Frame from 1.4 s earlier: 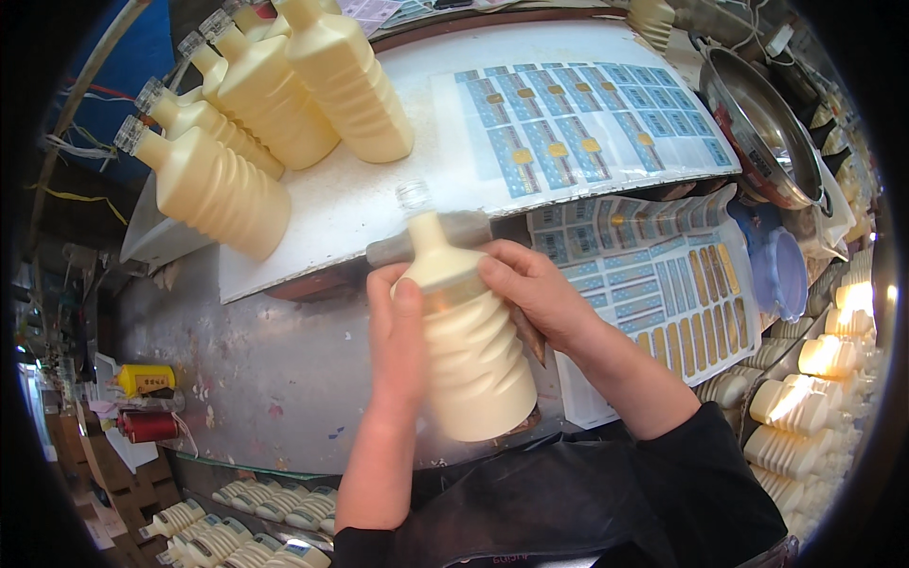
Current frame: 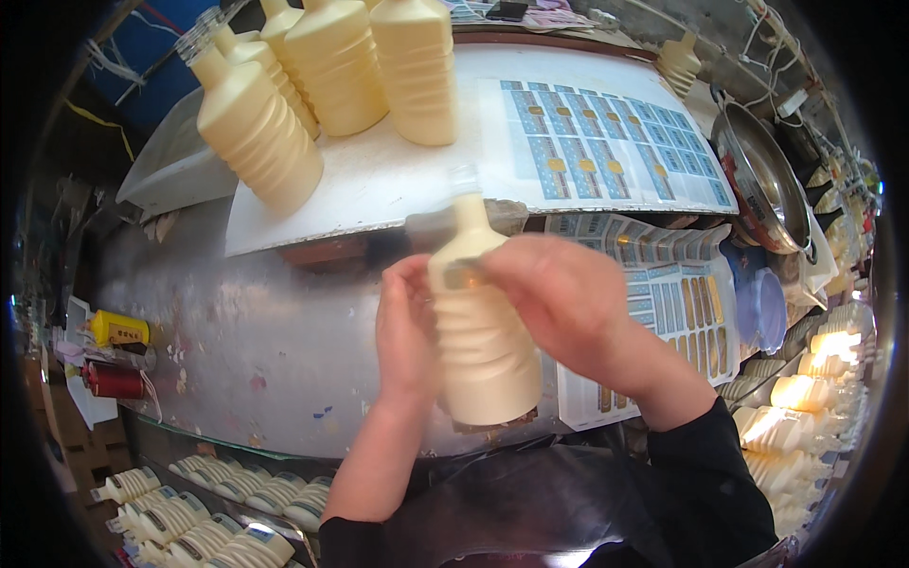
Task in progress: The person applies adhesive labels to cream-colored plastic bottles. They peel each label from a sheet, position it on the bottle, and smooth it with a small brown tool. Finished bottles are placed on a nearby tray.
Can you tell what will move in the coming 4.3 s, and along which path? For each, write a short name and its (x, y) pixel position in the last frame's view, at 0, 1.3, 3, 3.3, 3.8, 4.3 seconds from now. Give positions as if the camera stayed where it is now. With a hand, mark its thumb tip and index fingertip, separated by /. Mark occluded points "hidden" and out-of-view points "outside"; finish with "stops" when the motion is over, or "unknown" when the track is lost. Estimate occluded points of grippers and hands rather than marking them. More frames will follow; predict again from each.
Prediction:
cream ribbed bottle: (483, 329) (484, 340) (482, 320) (493, 326) (485, 320) (515, 292)
small brown scraper: hidden (455, 203) (534, 205) (488, 214) (512, 211) hidden
left hand: (383, 270)/(430, 258) (424, 275)/(442, 260) (440, 273)/(431, 254) (487, 326)/(439, 263) (499, 344)/(426, 277) (527, 341)/(474, 294)
right hand: (505, 283)/(494, 253) (476, 229)/(470, 184) (542, 218)/(545, 176) (506, 226)/(509, 182) (532, 216)/(532, 174) (410, 227)/(415, 212)

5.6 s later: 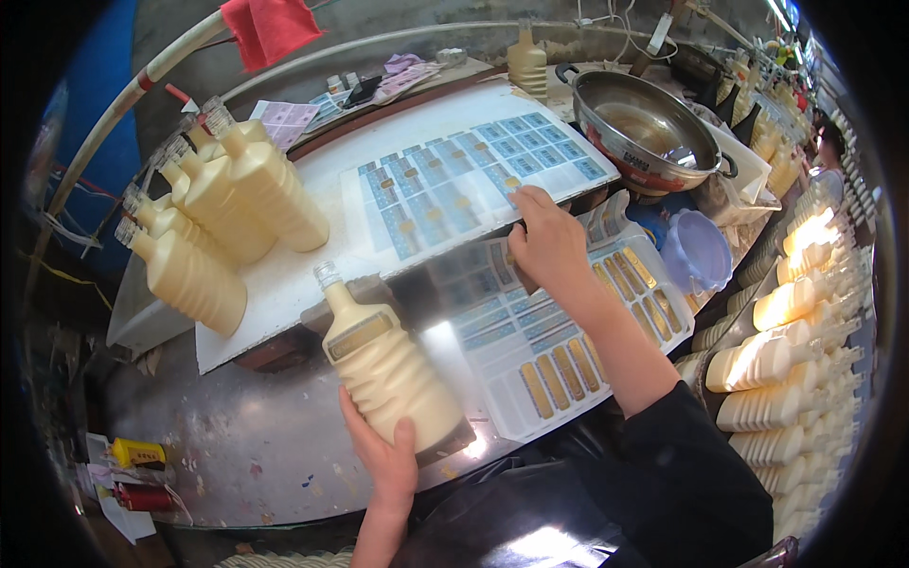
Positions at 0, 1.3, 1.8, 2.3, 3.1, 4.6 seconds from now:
small brown scraper: (523, 273) (513, 426) (493, 445) (490, 444) (495, 444) hidden
blue label with gold seal: (508, 182) (412, 431) stops
left hand: (406, 420)/(343, 386) (382, 420)/(358, 394) (396, 417)/(361, 395) (393, 418)/(361, 396) (394, 426)/(357, 394) (388, 423)/(361, 394)
right hand: (515, 230)/(510, 209) (476, 401)/(463, 384) (438, 405)/(435, 381) (437, 404)/(435, 381) (441, 402)/(433, 381) (445, 453)/(417, 455)

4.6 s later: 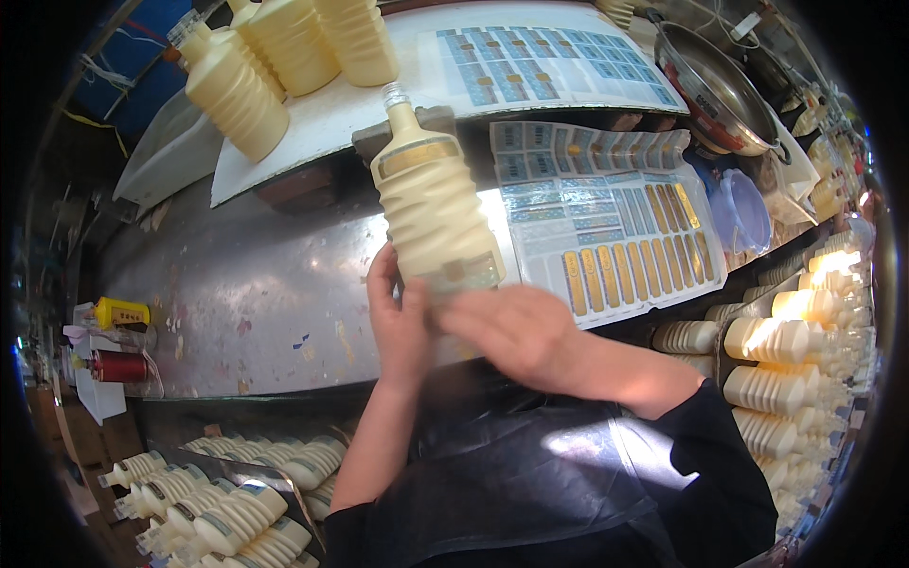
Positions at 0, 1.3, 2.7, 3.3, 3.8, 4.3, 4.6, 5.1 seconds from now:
small brown scraper: hidden (521, 319) (456, 287) (511, 283) (517, 286) (493, 297) (492, 295) (470, 293)
blue label with gold seal: (454, 274) (455, 276) (470, 267) (459, 278) (461, 279) (447, 286) (452, 285) (437, 283)
left hand: (418, 277)/(391, 244) (411, 282)/(397, 251) (466, 290)/(417, 254) (465, 306)/(408, 259) (406, 281)/(396, 258) (393, 286)/(398, 257) (419, 273)/(398, 258) (402, 267)/(386, 245)
right hand: (484, 314)/(457, 305) (488, 257)/(482, 229) (482, 332)/(449, 314) (509, 267)/(513, 247) (525, 265)/(527, 249) (497, 283)/(494, 259) (503, 276)/(500, 257) (489, 271)/(488, 248)

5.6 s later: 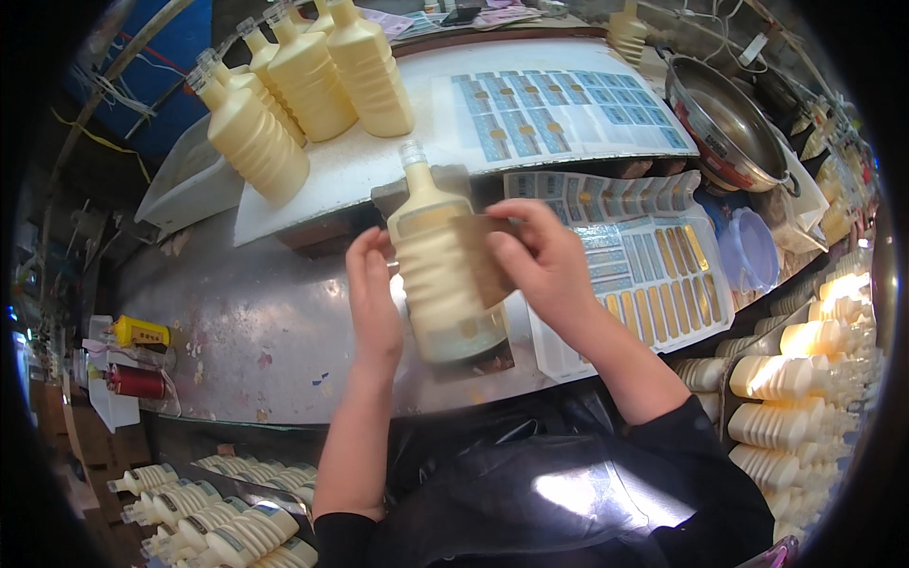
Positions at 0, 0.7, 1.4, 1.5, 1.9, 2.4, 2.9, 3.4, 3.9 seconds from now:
cream ribbed bottle: (442, 267) (430, 290) outside outside outside hidden hidden hidden hidden
cream ribbed bottle: (256, 139) (256, 139) (256, 139) (256, 139) (256, 139) (256, 139) (249, 145) (304, 199) (448, 271)
small brown scraper: (486, 258) (442, 356) (360, 251) (356, 245) (379, 249) (417, 265) (537, 248) (558, 267) (621, 380)
left hand: (371, 251)/(379, 229) (394, 232)/(392, 235) outside outside outside outside (274, 159)/(214, 159) (282, 214)/(275, 186) (434, 269)/(420, 242)
right hand: (499, 239)/(496, 217) (457, 353)/(426, 356) (351, 223)/(334, 205) (347, 220)/(330, 202) (367, 227)/(352, 211) (411, 241)/(399, 220) (543, 238)/(524, 207) (555, 241)/(543, 234) (608, 320)/(606, 313)

